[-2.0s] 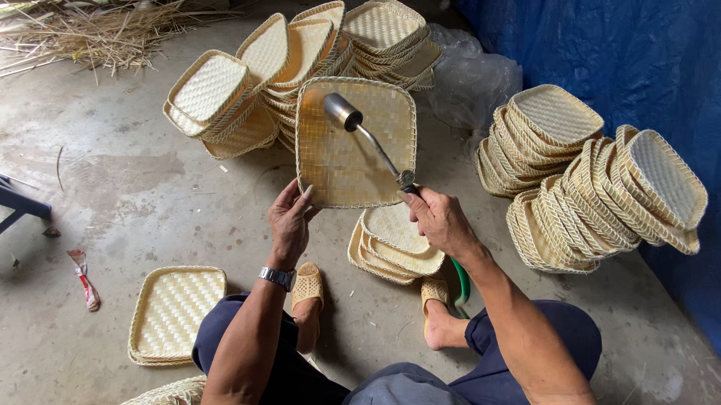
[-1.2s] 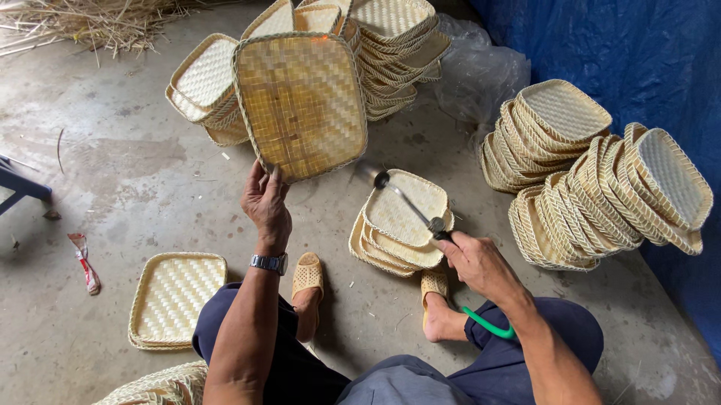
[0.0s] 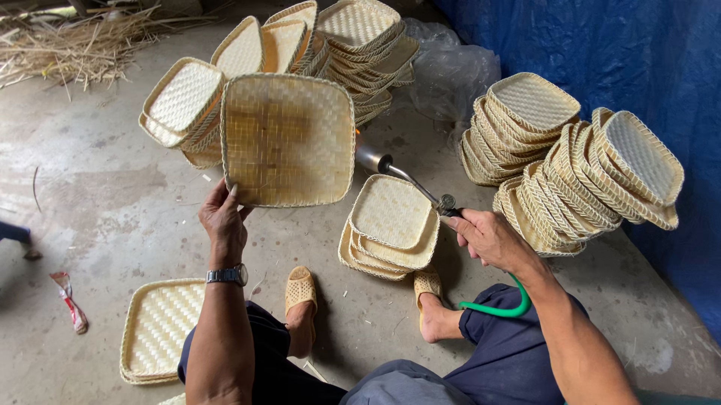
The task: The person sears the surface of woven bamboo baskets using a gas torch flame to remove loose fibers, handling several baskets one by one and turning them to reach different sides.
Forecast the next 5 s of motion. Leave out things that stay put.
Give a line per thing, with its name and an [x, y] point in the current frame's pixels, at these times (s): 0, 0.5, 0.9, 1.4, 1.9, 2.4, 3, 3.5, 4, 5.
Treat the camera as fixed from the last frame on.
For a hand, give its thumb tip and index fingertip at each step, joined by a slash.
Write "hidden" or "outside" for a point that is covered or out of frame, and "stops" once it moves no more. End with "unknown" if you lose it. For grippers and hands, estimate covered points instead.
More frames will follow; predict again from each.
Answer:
gas torch with green hose: [427, 194] [435, 187] [433, 186] [402, 193] [431, 188] [415, 181] [383, 191] [380, 222] [424, 197] [422, 161]
square woven bamboo basket: [287, 141] [295, 162] [300, 168] [305, 174] [304, 185] [304, 192] [327, 187] [289, 141] [301, 156] [353, 217]
left hand: [233, 184]/[231, 173] [231, 190]/[232, 181] [236, 190]/[238, 180] [244, 191]/[245, 180] [241, 189]/[241, 177] [243, 189]/[243, 178] [271, 193]/[273, 183] [240, 182]/[240, 168] [238, 186]/[239, 173] [274, 194]/[281, 191]
right hand: [451, 218]/[461, 240] [460, 212]/[470, 237] [457, 211]/[467, 236] [427, 215]/[440, 236] [457, 209]/[467, 236] [445, 200]/[452, 226] [409, 208]/[419, 233] [410, 239]/[419, 258] [450, 214]/[456, 237] [420, 208]/[429, 207]

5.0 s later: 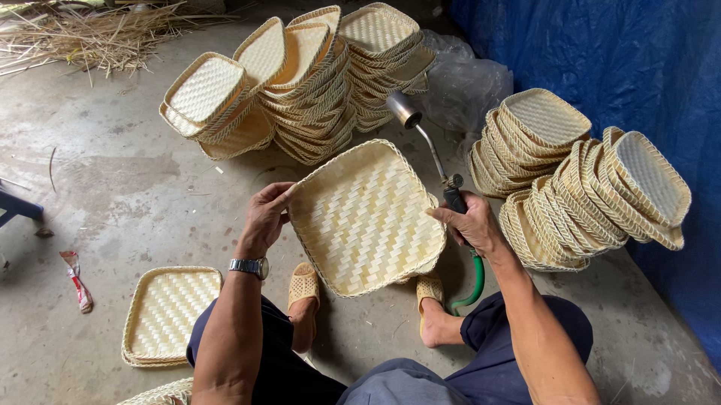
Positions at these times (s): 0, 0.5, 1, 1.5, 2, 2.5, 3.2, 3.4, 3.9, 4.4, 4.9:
gas torch with green hose: [439, 165] [438, 169] [437, 186] [434, 213] [433, 203] [447, 197] [458, 189] [435, 196] [451, 212] [425, 195] [439, 158]
square woven bamboo basket: [366, 217] [388, 220] [379, 215] [329, 190] [304, 188] [307, 190] [295, 176] [300, 174] [269, 149] [287, 158] [350, 190]
left hand: [290, 190]/[297, 187] [384, 225]/[382, 214] [390, 212]/[388, 216] [305, 203]/[301, 194] [264, 188]/[262, 184] [251, 193]/[255, 189] [223, 187]/[235, 183] [229, 189]/[239, 184] [201, 188]/[218, 171] [225, 202]/[237, 186] [292, 231]/[310, 217]
right hand: [434, 212]/[443, 212] [420, 222]/[437, 217] [432, 234]/[438, 237] [447, 248]/[456, 265] [458, 235]/[461, 247] [462, 230]/[465, 242] [475, 226]/[482, 243] [465, 227]/[467, 240] [477, 245]/[478, 257] [437, 240]/[442, 245] [427, 207]/[429, 204]

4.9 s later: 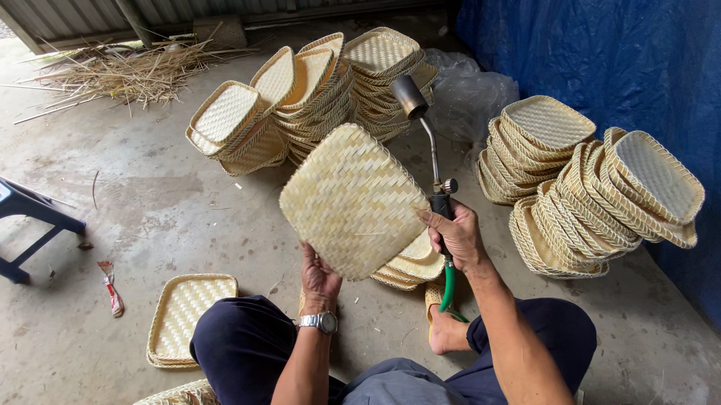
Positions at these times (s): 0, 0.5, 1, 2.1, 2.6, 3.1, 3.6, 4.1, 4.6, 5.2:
gas torch with green hose: [436, 166] [439, 180] [405, 229] [398, 242] [407, 207] [418, 213] [407, 196] [427, 219] [428, 220] [419, 195]
square woven bamboo basket: [355, 201] [391, 250] [335, 206] [268, 153] [281, 158] [273, 148] [277, 151] [265, 156] [256, 150] [282, 177]
left hand: [303, 242]/[320, 228] [316, 220]/[333, 220] [290, 212]/[298, 204] [212, 211]/[225, 192] [213, 198]/[223, 186] [198, 186]/[212, 173] [197, 174]/[212, 180] [180, 171]/[199, 167] [168, 170]/[185, 165] [214, 164]/[227, 160]
right hand: [427, 213]/[429, 211] [449, 230]/[446, 219] [430, 256]/[430, 248] [428, 267]/[427, 255] [431, 234]/[429, 231] [440, 250]/[439, 246] [429, 231]/[428, 226] [449, 247]/[458, 263] [452, 249]/[459, 265] [442, 224]/[448, 239]

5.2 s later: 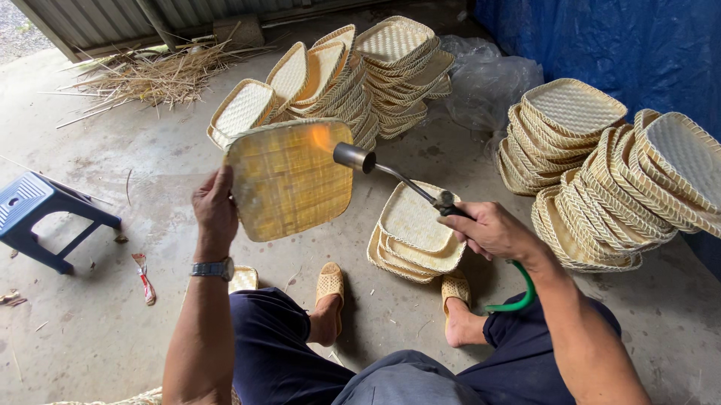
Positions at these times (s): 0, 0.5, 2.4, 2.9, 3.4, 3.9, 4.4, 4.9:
gas torch with green hose: [422, 192] [415, 214] hidden [304, 246] [296, 247] [329, 210] [375, 206] [285, 270]
square woven bamboo basket: [290, 179] [223, 165] [211, 318] [235, 261] [250, 256] [248, 267] [227, 305] [261, 275]
left hand: [223, 169]/[236, 165] [251, 198]/[246, 194] [232, 358]/[231, 366] [247, 307]/[247, 314] [255, 305]/[253, 311] [252, 316]/[251, 320] [237, 348]/[239, 351] [260, 325]/[259, 328]
right hand: [446, 220]/[453, 236] [437, 243]/[436, 246] unknown

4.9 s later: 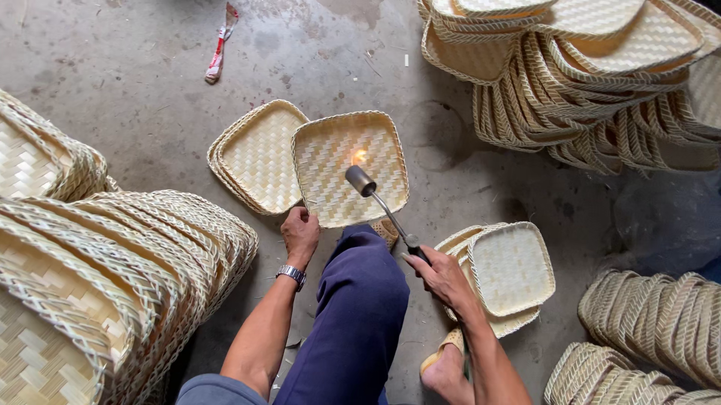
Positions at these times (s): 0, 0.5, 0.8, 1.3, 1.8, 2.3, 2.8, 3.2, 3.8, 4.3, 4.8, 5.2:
gas torch with green hose: [395, 223] [394, 219] [382, 220] [386, 216] [392, 235] [389, 235] [431, 194] [537, 237] [607, 282] [653, 304] [685, 330] [693, 331]
square woven bamboo basket: [350, 169] [365, 177] [367, 173] [366, 171] [348, 156] [345, 158] [327, 160] [267, 151] [267, 154] [252, 145] stops
left hand: [312, 214]/[308, 213] [325, 216]/[320, 214] [327, 215]/[322, 213] [327, 214]/[322, 212] [317, 203]/[314, 204] [313, 199]/[312, 201] [299, 204]/[298, 206] [257, 200]/[256, 204] [255, 199]/[256, 202] [270, 204]/[266, 215] [450, 212]/[441, 185] [457, 244]/[452, 233]
right hand: [412, 256]/[415, 258] [405, 243]/[408, 254] [394, 246]/[396, 258] [396, 246]/[398, 259] [409, 257]/[418, 274] [405, 259]/[415, 277] [438, 228]/[438, 246] [532, 271]/[523, 290] [589, 323]/[577, 347] [612, 337]/[597, 353] [646, 358]/[625, 368] [664, 358]/[636, 368]

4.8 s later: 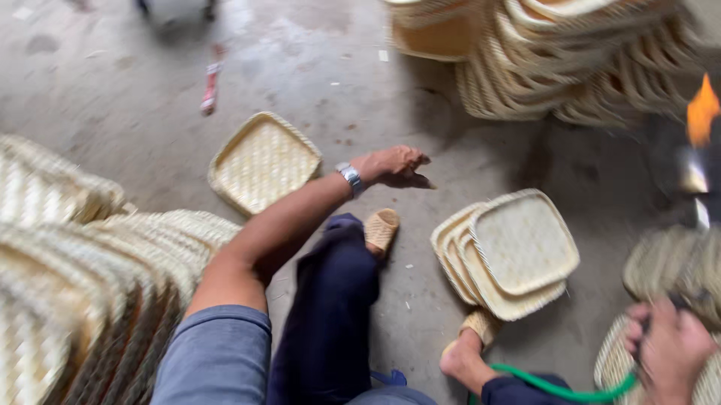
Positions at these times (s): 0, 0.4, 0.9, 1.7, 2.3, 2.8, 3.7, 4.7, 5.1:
gas torch with green hose: [699, 259] [696, 255] [686, 257] [592, 270] [565, 280] [582, 281] [618, 277] [597, 282] [569, 255]
square woven bamboo basket: [524, 242] [524, 242] [508, 225] [578, 145] [539, 76] [502, 67] [488, 105] [477, 148] [473, 168]
left hand: [427, 183]/[419, 160] [462, 222]/[456, 212] [467, 217]/[453, 205] [495, 149]/[496, 151] [435, 101]/[440, 101] [407, 84]/[410, 91] [400, 87]/[406, 92] [411, 87]/[410, 93] [417, 92]/[421, 98]
right hand: [659, 297]/[639, 313] [665, 289]/[641, 307] [656, 297]/[636, 309] [587, 310]/[582, 326] [551, 334]/[550, 346] [562, 338]/[557, 347] [601, 332]/[598, 352] [593, 333]/[589, 361] [564, 308]/[561, 331]

